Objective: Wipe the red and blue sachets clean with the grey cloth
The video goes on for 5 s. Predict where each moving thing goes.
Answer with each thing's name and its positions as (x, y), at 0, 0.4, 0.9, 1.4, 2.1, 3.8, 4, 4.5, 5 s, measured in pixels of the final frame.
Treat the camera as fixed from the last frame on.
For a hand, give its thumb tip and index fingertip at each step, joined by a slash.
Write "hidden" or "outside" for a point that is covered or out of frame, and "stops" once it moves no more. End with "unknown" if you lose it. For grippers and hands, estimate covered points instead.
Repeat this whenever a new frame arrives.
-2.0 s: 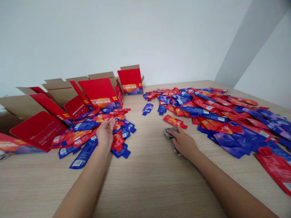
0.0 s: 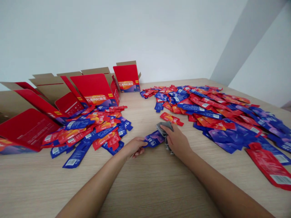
grey cloth: (165, 130) (164, 133) (170, 131) (150, 140) (151, 140) hidden (182, 127) (180, 128) (171, 130)
blue sachet: (155, 139) (154, 138) (157, 137) (156, 137) (156, 138) (81, 124) stops
red sachet: (171, 119) (171, 119) (171, 119) (171, 119) (171, 119) (171, 119) (169, 118) (157, 114) (160, 141)
left hand: (150, 143)/(147, 145) (149, 143)/(148, 145) (149, 146)/(150, 136) unknown
right hand: (167, 137)/(160, 127) (166, 137)/(159, 133) (171, 135)/(165, 128) (157, 147)/(147, 136) (157, 147)/(148, 139) unknown

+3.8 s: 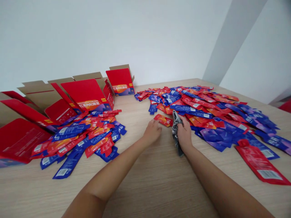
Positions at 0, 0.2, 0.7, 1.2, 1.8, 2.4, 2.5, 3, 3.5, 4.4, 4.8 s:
grey cloth: hidden (174, 128) (173, 129) (163, 132) (147, 138) (165, 131) (164, 130) (145, 141) (160, 133) (165, 131) (155, 137)
red sachet: (164, 121) (162, 119) (149, 116) (152, 144) (153, 137) (151, 140) (152, 140) (153, 139) (150, 140) (154, 142) (150, 144)
left hand: (160, 128)/(161, 122) (169, 123)/(167, 116) (149, 117)/(150, 117) (143, 135)/(141, 137) (144, 139)/(145, 140) (144, 140)/(145, 139) (144, 141)/(145, 139) (147, 143)/(147, 147) (146, 141)/(145, 145) (146, 143)/(146, 139) (146, 142)/(142, 138)

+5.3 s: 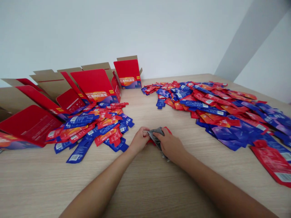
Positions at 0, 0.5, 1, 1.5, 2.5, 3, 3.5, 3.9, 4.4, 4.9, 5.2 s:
grey cloth: (156, 136) (171, 130) (168, 130) (170, 128) (160, 134) (157, 135) (177, 127) (174, 129) (167, 131) (165, 137) (176, 128)
red sachet: (160, 134) (156, 134) (132, 146) (100, 163) stops
blue sachet: (161, 103) (161, 103) (161, 103) (162, 101) (166, 134) (164, 131) (163, 133) (163, 134) (163, 131) stops
left hand: (153, 136)/(150, 132) (153, 133)/(151, 135) (145, 120)/(144, 119) (162, 107)/(162, 105) (158, 141)/(157, 142) (159, 138)/(157, 140) (154, 133)/(154, 134) (156, 137)/(157, 134) (152, 137)/(153, 129) (158, 137)/(158, 132) (156, 137)/(158, 133)
right hand: (163, 139)/(155, 131) (175, 131)/(168, 124) (174, 130)/(168, 123) (175, 127)/(169, 119) (164, 138)/(156, 131) (163, 139)/(155, 131) (180, 128)/(174, 123) (178, 128)/(171, 121) (171, 131)/(164, 122) (172, 131)/(163, 122) (181, 123)/(176, 114)

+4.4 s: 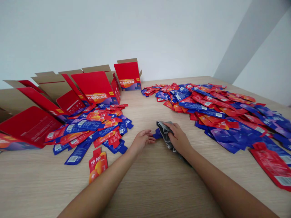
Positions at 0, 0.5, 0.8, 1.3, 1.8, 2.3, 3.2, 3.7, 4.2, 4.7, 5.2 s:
grey cloth: (165, 133) (164, 138) (175, 130) (167, 130) (156, 135) (165, 129) (171, 129) (175, 128) (180, 127) (167, 128) (164, 129)
blue sachet: (159, 133) (159, 133) (159, 133) (159, 130) (162, 133) (157, 137) (87, 127) stops
red sachet: hidden hidden hidden hidden hidden hidden hidden hidden (163, 129) (158, 140) (157, 139)
left hand: (151, 139)/(152, 131) (157, 139)/(156, 134) (155, 138)/(157, 135) (157, 139)/(157, 136) (157, 140)/(157, 139) (155, 140)/(154, 142) (144, 123)/(144, 123) (178, 110)/(180, 112) (158, 130)/(156, 137) (152, 140)/(150, 147) (153, 140)/(149, 147)
right hand: (170, 133)/(163, 124) (170, 133)/(162, 123) (180, 124)/(175, 116) (161, 136)/(167, 127) (159, 141)/(152, 133) (168, 135)/(162, 126) (174, 129)/(169, 123) unknown

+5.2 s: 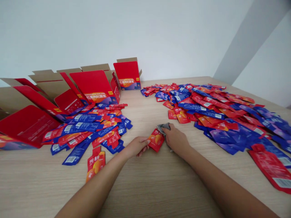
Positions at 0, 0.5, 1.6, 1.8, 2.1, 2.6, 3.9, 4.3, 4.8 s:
grey cloth: (164, 130) (159, 143) (164, 134) (160, 132) (157, 136) (160, 134) (175, 131) (175, 132) (160, 134)
red sachet: (156, 140) (156, 139) (156, 146) (155, 145) (152, 143) (151, 141) (99, 121) stops
red sachet: (172, 114) (172, 114) (172, 114) (172, 114) (172, 114) (172, 114) hidden (158, 134) (151, 140)
left hand: (153, 141)/(149, 147) (152, 141)/(149, 147) (156, 154)/(162, 148) (157, 143)/(161, 145) (157, 141)/(156, 144) (155, 139)/(154, 142) (174, 117)/(173, 118) (156, 133)/(152, 134) (152, 142)/(151, 138)
right hand: (166, 136)/(161, 130) (164, 144)/(154, 142) (166, 133)/(159, 126) (164, 138)/(156, 130) (162, 141)/(156, 136) (164, 139)/(157, 134) (177, 125)/(172, 119) (177, 126)/(172, 120) (164, 139)/(159, 132)

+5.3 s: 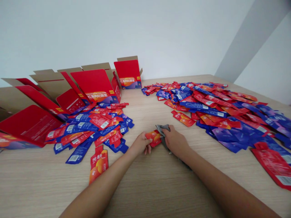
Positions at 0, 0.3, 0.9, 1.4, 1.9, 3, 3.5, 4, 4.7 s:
grey cloth: (163, 132) (172, 131) (157, 134) (170, 130) (166, 130) (181, 125) (179, 123) (149, 138) (157, 134)
red sachet: (154, 139) (155, 132) (153, 139) (160, 140) (158, 140) hidden (135, 108) stops
red sachet: (183, 118) (183, 118) (183, 118) (183, 118) (183, 118) (183, 118) (180, 114) (165, 136) (154, 142)
left hand: (156, 140)/(154, 138) (152, 135)/(149, 132) (158, 144)/(157, 133) (154, 142)/(153, 134) (152, 139)/(151, 134) (169, 112)/(169, 113) (177, 112)/(176, 114) (153, 143)/(151, 143) (155, 141)/(153, 144)
right hand: (166, 137)/(161, 131) (175, 131)/(170, 124) (164, 139)/(156, 130) (172, 131)/(168, 126) (168, 133)/(163, 129) (185, 122)/(185, 114) (183, 123)/(182, 115) (154, 146)/(147, 135) (162, 139)/(156, 133)

